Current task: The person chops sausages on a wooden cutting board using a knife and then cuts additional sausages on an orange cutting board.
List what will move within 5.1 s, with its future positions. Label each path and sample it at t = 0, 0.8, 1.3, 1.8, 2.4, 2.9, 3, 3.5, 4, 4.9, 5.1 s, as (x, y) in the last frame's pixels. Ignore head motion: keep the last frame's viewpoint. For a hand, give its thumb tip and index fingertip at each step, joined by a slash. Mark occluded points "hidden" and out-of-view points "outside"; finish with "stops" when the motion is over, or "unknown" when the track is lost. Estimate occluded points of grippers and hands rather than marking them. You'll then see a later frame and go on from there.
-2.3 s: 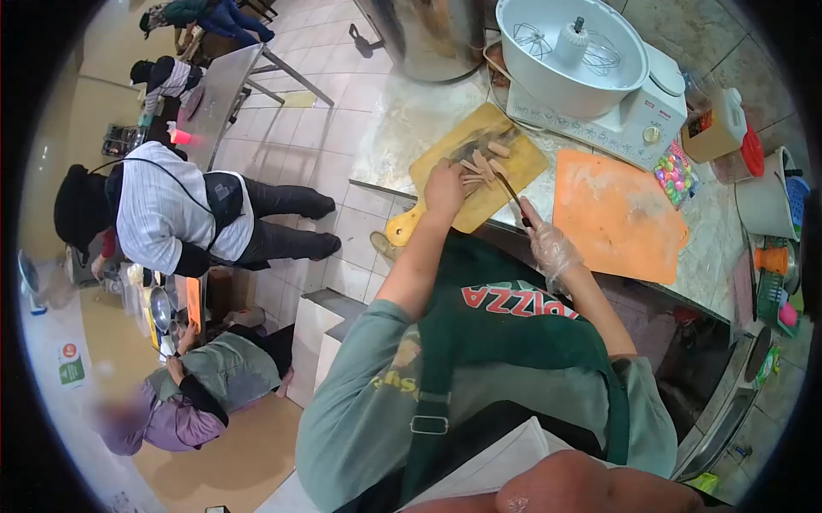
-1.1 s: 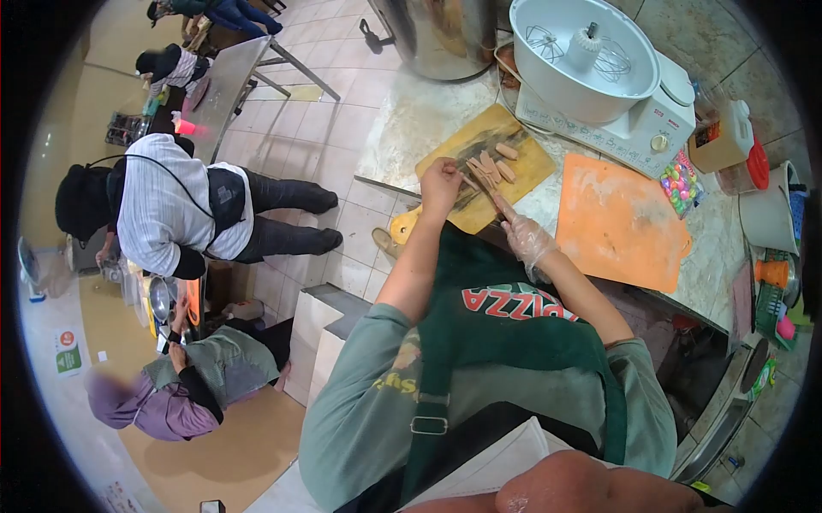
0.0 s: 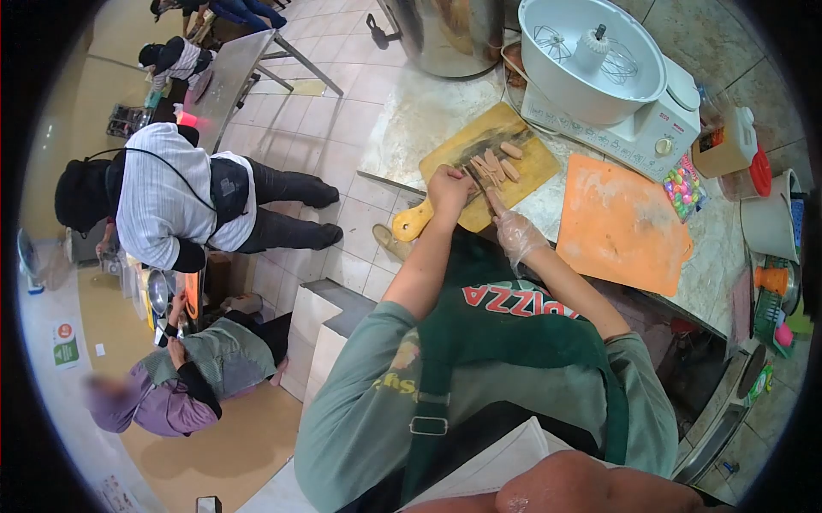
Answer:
red-handled knife: (485, 198) (490, 208) (514, 211) (518, 226) (484, 214) (487, 215) (482, 210) (497, 200) (496, 208) (488, 205) (485, 201)
left hand: (467, 179)/(458, 179) (469, 178)/(458, 176) (475, 169)/(469, 161) (490, 164)/(494, 159) (490, 172)/(489, 164) (501, 171)/(489, 162) (499, 168)/(485, 163) (474, 183)/(467, 164) (468, 190)/(462, 178) (469, 181)/(459, 177) (468, 183)/(461, 180)
right hand: (499, 223)/(491, 190) (506, 244)/(499, 210) (535, 247)/(527, 216) (537, 259)/(530, 228) (499, 237)/(489, 209) (503, 242)/(494, 212) (500, 237)/(491, 207) (509, 220)/(501, 190) (505, 230)/(501, 197) (501, 224)/(493, 191) (499, 224)/(489, 188)

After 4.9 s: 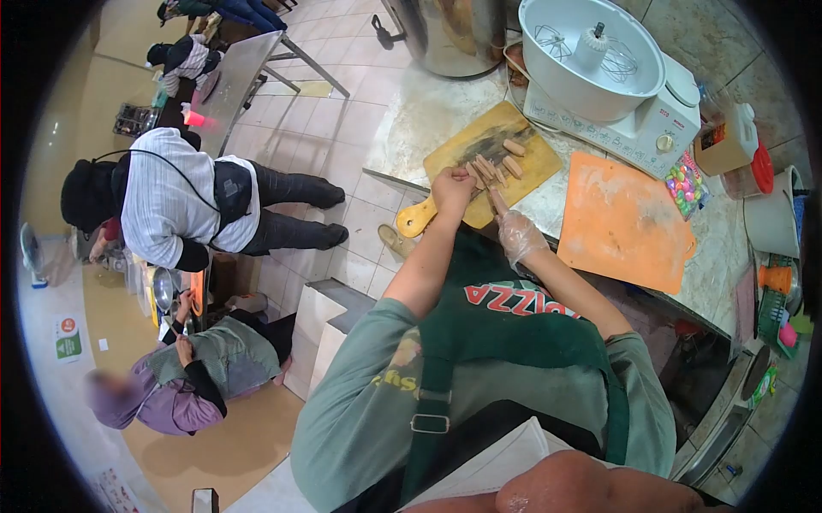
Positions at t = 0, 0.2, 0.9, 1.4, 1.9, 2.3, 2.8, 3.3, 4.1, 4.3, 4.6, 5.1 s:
red-handled knife: (491, 201) (488, 198) (502, 208) (483, 197) (501, 214) (490, 202) (487, 197) (506, 215) (534, 206) (526, 203) stops
left hand: (472, 178)/(463, 174) (471, 180)/(464, 178) (470, 179)/(468, 180) (471, 178)/(469, 180) (470, 179)/(469, 180) (469, 179)/(468, 181) (471, 179)/(469, 182) (469, 175)/(467, 172) (483, 179)/(493, 166) (480, 177)/(480, 161) (485, 179)/(476, 157) (498, 191)/(480, 154)
right hand: (503, 221)/(495, 188) (502, 220)/(492, 185) (514, 234)/(509, 202) (500, 223)/(489, 185) (523, 254)/(512, 216) (508, 231)/(495, 196) (506, 233)/(493, 192) (525, 247)/(517, 214) (548, 244)/(546, 212) (539, 236)/(538, 205) stops

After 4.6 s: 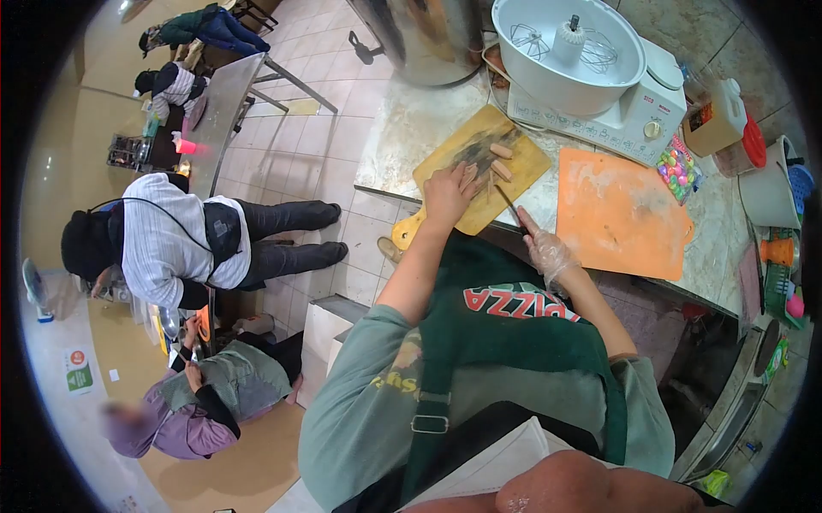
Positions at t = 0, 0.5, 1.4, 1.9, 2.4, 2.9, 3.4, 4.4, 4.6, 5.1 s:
red-handled knife: (511, 206) (516, 206) (509, 206) (495, 198) (491, 194) (498, 188) (497, 194) (506, 207) (501, 198) (490, 193)
left hand: (474, 185)/(464, 164) (489, 196)/(467, 161) (476, 195)/(457, 160) (476, 198)/(459, 160) (471, 197)/(457, 168) (474, 192)/(468, 174) (477, 178)/(475, 166) stops
right hand: (528, 240)/(523, 208) (530, 238)/(526, 208) (522, 232)/(515, 202) (508, 221)/(498, 193) (505, 213)/(492, 184) (510, 212)/(504, 183) (507, 214)/(500, 187) (519, 236)/(514, 207) (511, 223)/(506, 191) (501, 213)/(494, 186)

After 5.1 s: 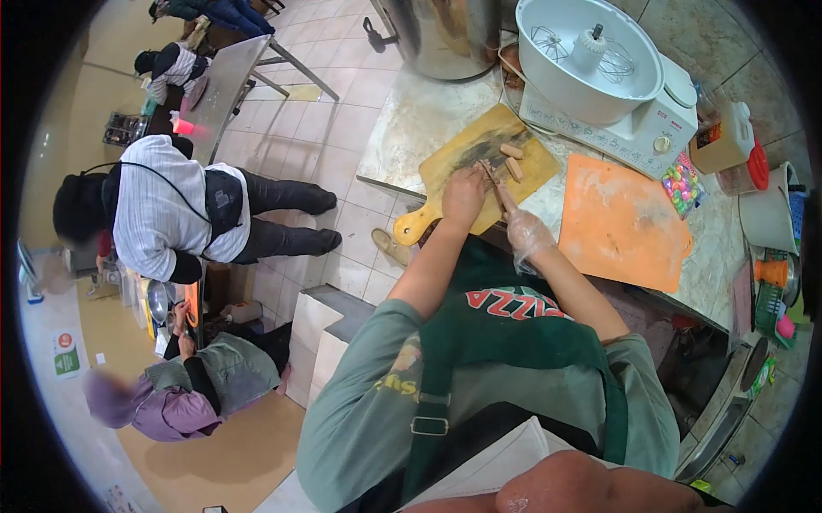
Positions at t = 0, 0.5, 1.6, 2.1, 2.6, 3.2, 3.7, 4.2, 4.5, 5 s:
red-handled knife: (497, 194) (506, 198) (493, 195) (506, 210) (491, 195) (504, 209) (491, 200) (487, 197) (500, 211) (486, 202)
left hand: (483, 177)/(482, 172) (480, 176)/(481, 176) (479, 179)/(476, 175) (476, 182)/(475, 177) (474, 182)/(474, 177) (472, 183)/(470, 182) stops
right hand: (507, 214)/(502, 186) (518, 225)/(512, 195) (507, 215)/(497, 185) (520, 238)/(514, 208) (502, 211)/(493, 182) (519, 238)/(511, 208) (507, 219)/(495, 190) (504, 215)/(488, 187) (518, 239)/(507, 212) (510, 227)/(490, 191)

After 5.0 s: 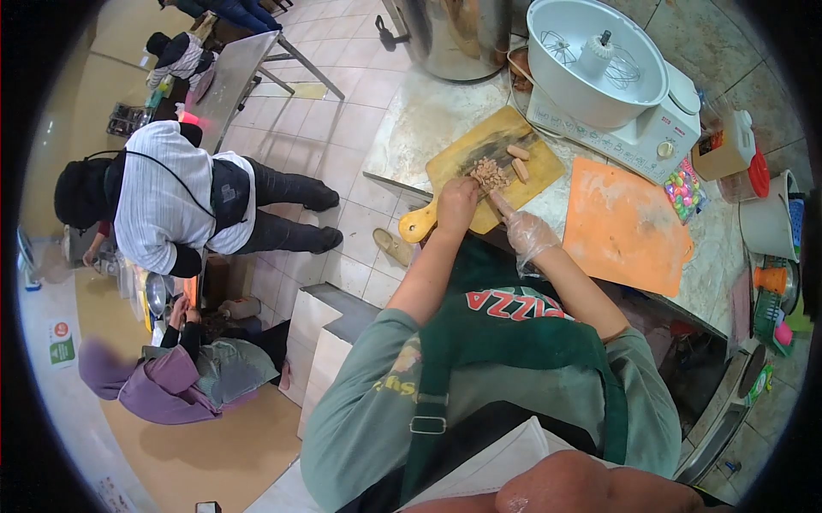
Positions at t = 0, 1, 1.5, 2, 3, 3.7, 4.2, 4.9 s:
red-handled knife: (492, 201) (487, 200) (497, 210) (486, 205) (486, 204) (499, 213) (514, 227) (525, 222)
bunch of cut sausage: (485, 174) (485, 174) (484, 177) (485, 177) (485, 177) (485, 178) (487, 177) (504, 169)
left hand: (476, 187)/(476, 185) (472, 189)/(472, 186) (471, 190)/(470, 188) (471, 190)/(469, 190) (469, 189)/(467, 188) (489, 213)/(474, 195) (481, 201)/(468, 181) (499, 175)/(498, 153)
right hand: (515, 227)/(496, 190) (503, 227)/(491, 191) (515, 238)/(506, 208) (510, 233)/(492, 197) (503, 228)/(491, 200) (514, 239)/(506, 210) (534, 258)/(527, 230) (545, 256)/(538, 229)

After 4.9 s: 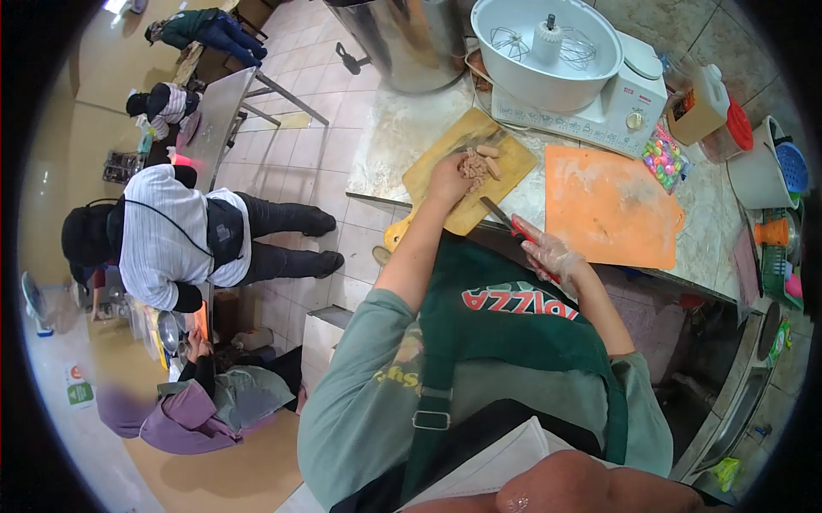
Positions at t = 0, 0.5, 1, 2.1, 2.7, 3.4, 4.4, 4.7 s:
red-handled knife: (501, 217) (499, 222) (491, 228) (463, 196) (460, 199) (460, 195) (468, 205) (457, 196)
short sausage piece: (493, 168) (492, 165) (492, 162) (438, 178) stops
left hand: (471, 176)/(467, 155) (505, 178)/(499, 167) (497, 169)/(504, 158) (442, 181)/(434, 180) (440, 183)/(436, 186) stops
right hand: (525, 247)/(516, 222) (510, 241)/(497, 216) (498, 242)/(483, 218) (474, 217)/(468, 187) (475, 217)/(464, 192) (474, 218)/(465, 189) (483, 229)/(475, 198) (472, 221)/(463, 192)

